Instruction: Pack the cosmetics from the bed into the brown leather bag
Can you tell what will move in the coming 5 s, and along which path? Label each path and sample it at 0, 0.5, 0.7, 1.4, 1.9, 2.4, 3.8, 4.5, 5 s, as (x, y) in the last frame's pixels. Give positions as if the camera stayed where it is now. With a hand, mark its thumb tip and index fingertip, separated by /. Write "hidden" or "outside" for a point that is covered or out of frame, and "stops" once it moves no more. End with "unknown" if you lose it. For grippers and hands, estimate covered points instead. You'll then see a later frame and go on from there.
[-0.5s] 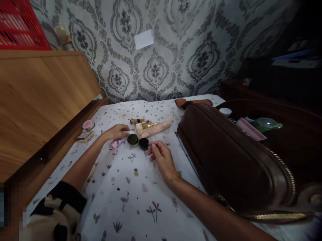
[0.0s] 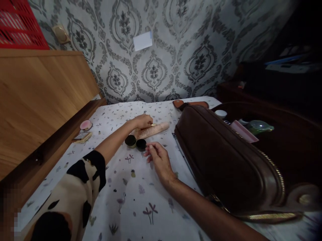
gold lipstick: (150, 125) (146, 121) (144, 120) (139, 148) (138, 154) (136, 157) (138, 149) (139, 148) (136, 148)
left hand: (150, 126)/(151, 127) (148, 122)/(151, 118) (147, 120)/(148, 114) (133, 141)/(134, 144) (133, 139)/(125, 150) (132, 142)/(134, 145) (140, 153)/(143, 143) (139, 147)/(141, 148) (139, 149)/(138, 141)
right hand: (148, 144)/(146, 146) (149, 144)/(147, 146) (148, 143)/(147, 145) (140, 146)/(140, 147) (135, 156)/(136, 152) (135, 151)/(135, 162) (143, 142)/(145, 146) (146, 142)/(147, 144) (148, 140)/(148, 144)

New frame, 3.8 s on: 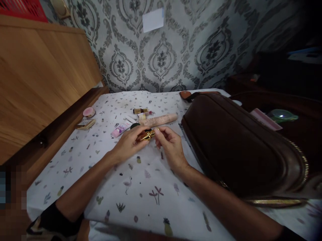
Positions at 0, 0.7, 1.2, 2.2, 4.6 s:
gold lipstick: (147, 136) (148, 135) (148, 131) outside (281, 137)
left hand: (148, 140)/(151, 131) (149, 134)/(149, 135) (150, 134)/(148, 127) (274, 178)/outside (247, 184)/(288, 182)
right hand: (153, 129)/(154, 134) (157, 128)/(156, 132) (165, 124)/(162, 130) outside (292, 136)/(301, 144)

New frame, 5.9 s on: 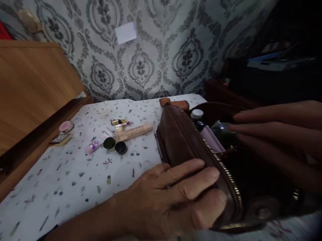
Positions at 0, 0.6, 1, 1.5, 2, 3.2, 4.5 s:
gold lipstick with black band: (119, 122) (118, 122) (105, 127) (94, 166) (114, 177) (124, 159) hidden
left hand: (194, 206)/(223, 201) (116, 123)/(120, 120) (101, 131)/(102, 130) (90, 178)/(95, 166) (111, 182)/(112, 175) (118, 158)/(119, 157) (181, 214)/(183, 171)

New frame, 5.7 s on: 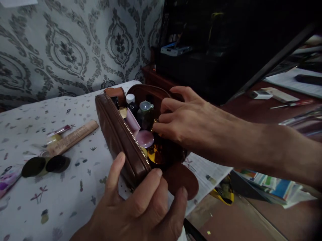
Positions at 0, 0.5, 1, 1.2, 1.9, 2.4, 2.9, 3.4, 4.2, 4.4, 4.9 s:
brown leather bag: (143, 139) (144, 138) (146, 139) (146, 139) (145, 139) (149, 138) (146, 140) (144, 140) (140, 141) (138, 141) (138, 146)
left hand: (169, 204)/(180, 192) (168, 200)/(180, 190) (161, 199)/(178, 191) (165, 203)/(182, 191) (162, 205)/(178, 192) (165, 204)/(178, 190) (167, 199)/(180, 191) (164, 201)/(170, 190) (157, 200)/(167, 190) (151, 198)/(161, 187) (143, 196)/(155, 184)
right hand: (167, 129)/(169, 139) (162, 129)/(159, 132) (161, 134)/(161, 135) (166, 136)/(167, 141) (164, 134)/(169, 138) (163, 125)/(169, 135) (146, 108)/(142, 107) (153, 108)/(149, 108) (120, 91)/(117, 97) (117, 98)/(114, 102) (119, 107)/(117, 106)

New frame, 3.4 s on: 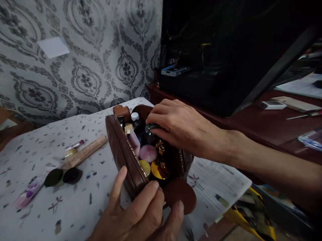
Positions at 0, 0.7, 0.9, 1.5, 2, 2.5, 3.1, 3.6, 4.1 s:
small pink lip gloss: (76, 145) (76, 145) (76, 145) (76, 145) (76, 145) (76, 145) (76, 145) (80, 142) (61, 146)
brown leather bag: (149, 154) (145, 155) (143, 155) (144, 160) (146, 159) (150, 156) (154, 146) stops
left hand: (163, 217)/(170, 206) (157, 215)/(166, 205) (152, 212)/(162, 203) (145, 210)/(156, 200) (150, 212)/(157, 200) (155, 210)/(161, 201) (112, 198)/(124, 187) (78, 146)/(81, 142) (56, 149)/(63, 145)
right hand: (152, 127)/(149, 127) (125, 113)/(122, 118) (123, 118)/(120, 121) (124, 126)/(123, 126) (129, 124)/(122, 128) (130, 122)/(122, 129) (125, 112)/(118, 109) outside (51, 198)/(56, 199)

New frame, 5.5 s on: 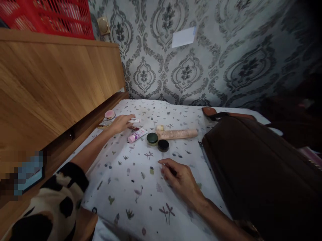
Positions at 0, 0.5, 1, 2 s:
white lip balm tube: (134, 121) (121, 142) (127, 168) (165, 157)
left hand: (132, 123)/(135, 120) (122, 146)/(121, 138) (121, 169)/(125, 167) (160, 151)/(156, 152)
right hand: (164, 166)/(157, 166) (162, 167)/(157, 165) (159, 168)/(155, 164) (172, 156)/(168, 158)

